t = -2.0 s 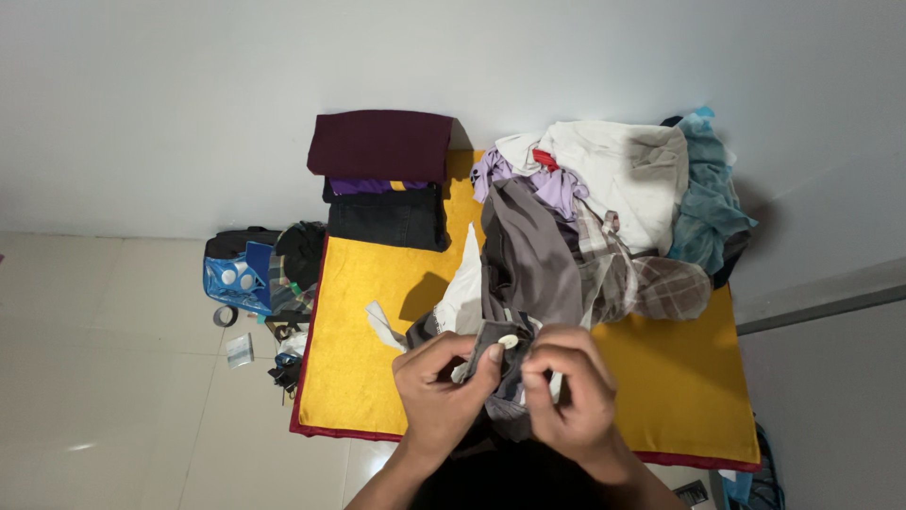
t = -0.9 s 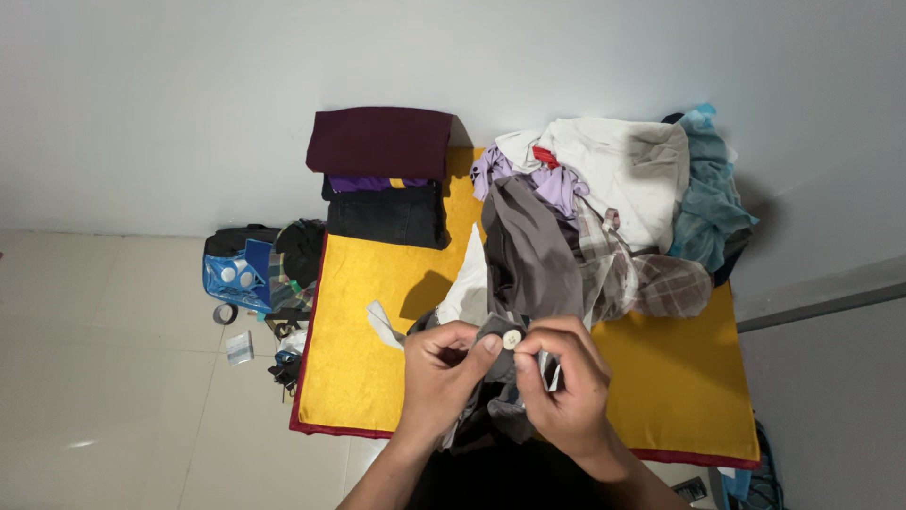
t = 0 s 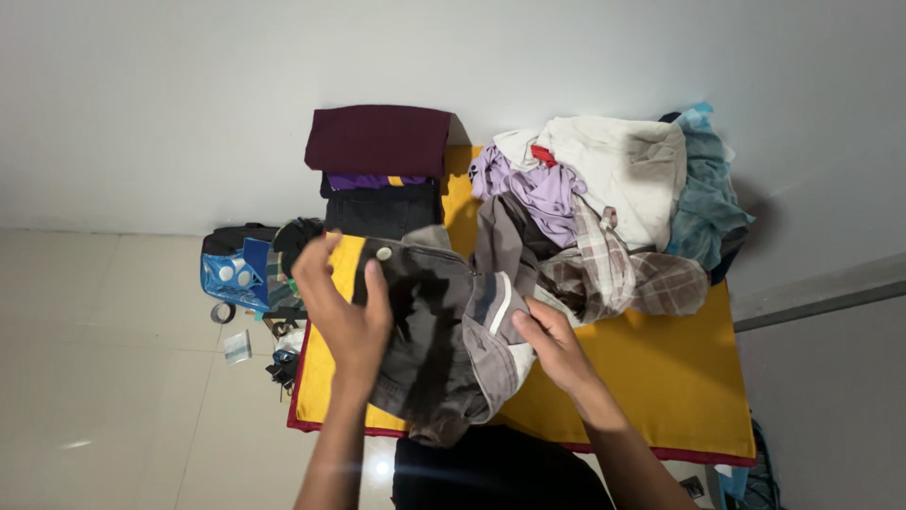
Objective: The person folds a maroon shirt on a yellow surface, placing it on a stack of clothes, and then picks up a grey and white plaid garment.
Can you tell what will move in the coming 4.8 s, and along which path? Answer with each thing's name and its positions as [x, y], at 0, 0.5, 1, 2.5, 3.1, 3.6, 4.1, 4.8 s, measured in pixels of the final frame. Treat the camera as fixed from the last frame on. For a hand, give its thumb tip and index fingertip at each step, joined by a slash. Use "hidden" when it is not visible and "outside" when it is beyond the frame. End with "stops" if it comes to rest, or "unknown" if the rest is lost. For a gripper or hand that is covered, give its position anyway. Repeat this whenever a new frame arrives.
grey trousers with white pockets: [470, 312] [491, 318] [489, 302] [495, 298] [509, 298] [513, 313] [511, 316] [510, 307]
left hand: [367, 263]/[350, 242] [473, 329]/[468, 313] [483, 330]/[472, 325] [471, 329]/[475, 329] [486, 328]/[490, 335] [496, 353]/[497, 345] [492, 336]/[488, 342] [506, 351]/[498, 342]
right hand: [519, 319]/[501, 315] [535, 318]/[529, 314] [495, 325]/[505, 307] [492, 352]/[503, 317] [517, 353]/[525, 326] [536, 356]/[531, 358] [552, 346]/[539, 346] [529, 348]/[527, 316]

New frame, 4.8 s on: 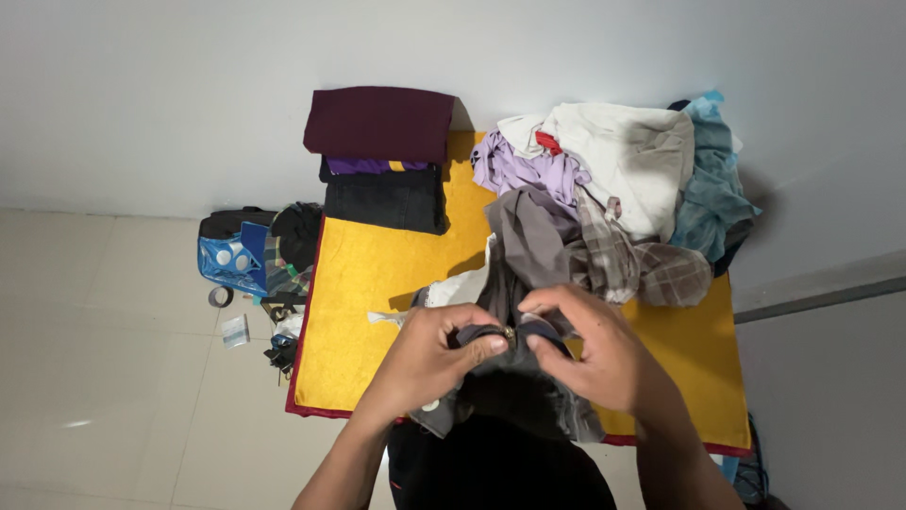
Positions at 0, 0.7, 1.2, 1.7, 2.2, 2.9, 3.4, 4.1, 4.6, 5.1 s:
grey trousers with white pockets: [510, 300] [512, 285] [507, 291] [503, 296] [500, 290] [498, 291] [498, 293] [486, 297] [498, 297] [495, 296]
left hand: [505, 345]/[497, 335] [496, 314]/[483, 310] [504, 340]/[499, 322] [503, 344]/[502, 336] [503, 341]/[509, 317] [499, 320]/[493, 321] [480, 294]/[469, 289] [420, 284]/[442, 286] [481, 303]/[498, 282] [480, 332]/[483, 301]
right hand: [529, 341]/[526, 309] [499, 353]/[520, 328] [522, 334]/[530, 327] [531, 338]/[535, 335] [516, 330]/[532, 317] [495, 344]/[505, 339] [490, 332]/[503, 335] [491, 321]/[498, 318] [472, 344]/[482, 340] [491, 320]/[493, 318]

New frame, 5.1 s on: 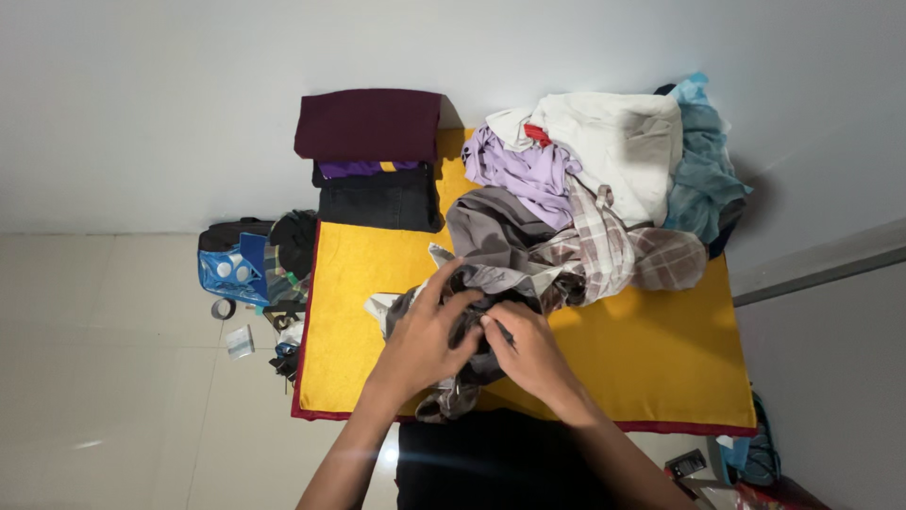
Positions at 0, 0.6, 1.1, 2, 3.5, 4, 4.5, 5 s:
left hand: [473, 332]/[475, 300] [451, 330]/[457, 316] [456, 349]/[457, 342] [467, 345]/[453, 339] [460, 349]/[462, 346] [478, 322]/[471, 289] [500, 340]/[494, 299] [509, 351]/[498, 309]
right hand: [484, 319]/[486, 317] [481, 323]/[488, 323] [487, 334]/[486, 330] [479, 338]/[489, 345] [494, 332]/[503, 337] [499, 332]/[497, 331] [519, 316]/[507, 311] [530, 325]/[521, 351]

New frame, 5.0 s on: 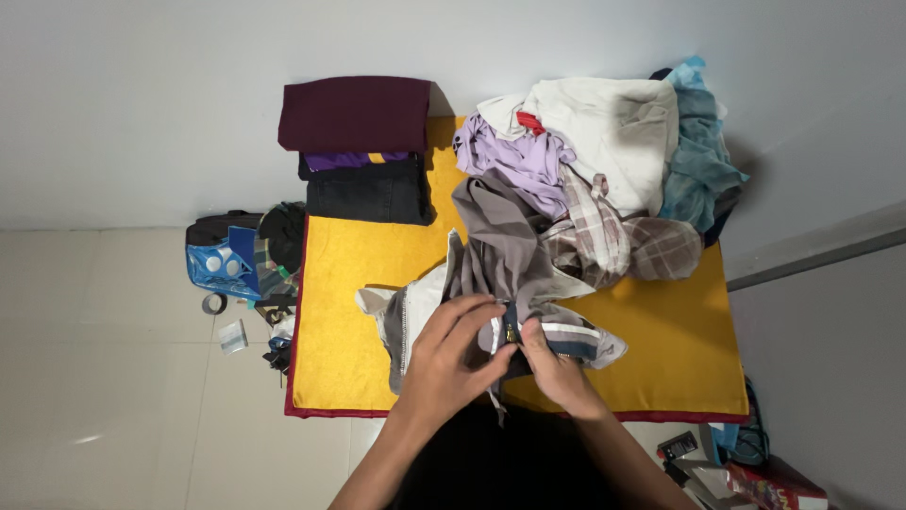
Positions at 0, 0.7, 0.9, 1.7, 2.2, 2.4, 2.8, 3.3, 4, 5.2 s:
grey trousers with white pockets: [493, 286] [493, 292] [493, 292] [489, 295] [495, 299] [496, 299] [494, 299] [493, 301] [493, 300] [499, 306]
left hand: [509, 351]/[497, 308] [503, 347]/[491, 331] [508, 362]/[493, 331] [495, 354]/[489, 331] [482, 343]/[484, 331] [485, 348]/[492, 329] [508, 371]/[504, 338] [512, 372]/[492, 344] [499, 356]/[498, 334] [492, 338]/[494, 347]
right hand: [530, 321]/[521, 348] [512, 341]/[505, 348] [528, 331]/[522, 339] [525, 328]/[517, 335] [523, 366]/[528, 323] [516, 353]/[516, 327] [530, 334]/[537, 340] [525, 330]/[529, 331] [524, 323]/[529, 325] [515, 359]/[523, 329]

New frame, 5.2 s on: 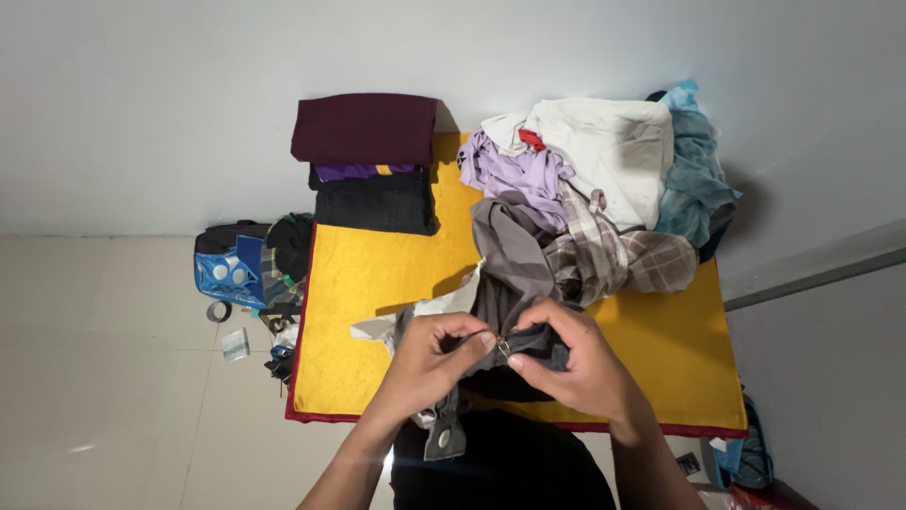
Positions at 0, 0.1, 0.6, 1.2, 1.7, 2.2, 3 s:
left hand: [491, 339]/[492, 349] [490, 343]/[492, 349] [496, 344]/[498, 341] [493, 352]/[501, 338] [487, 343]/[495, 339] [491, 344]/[499, 331] [488, 351]/[495, 339]
right hand: [513, 361]/[522, 332] [516, 371]/[525, 334] [510, 363]/[530, 334] [517, 352]/[533, 337] [512, 367]/[525, 335] [515, 354]/[526, 338] [511, 345]/[526, 350]

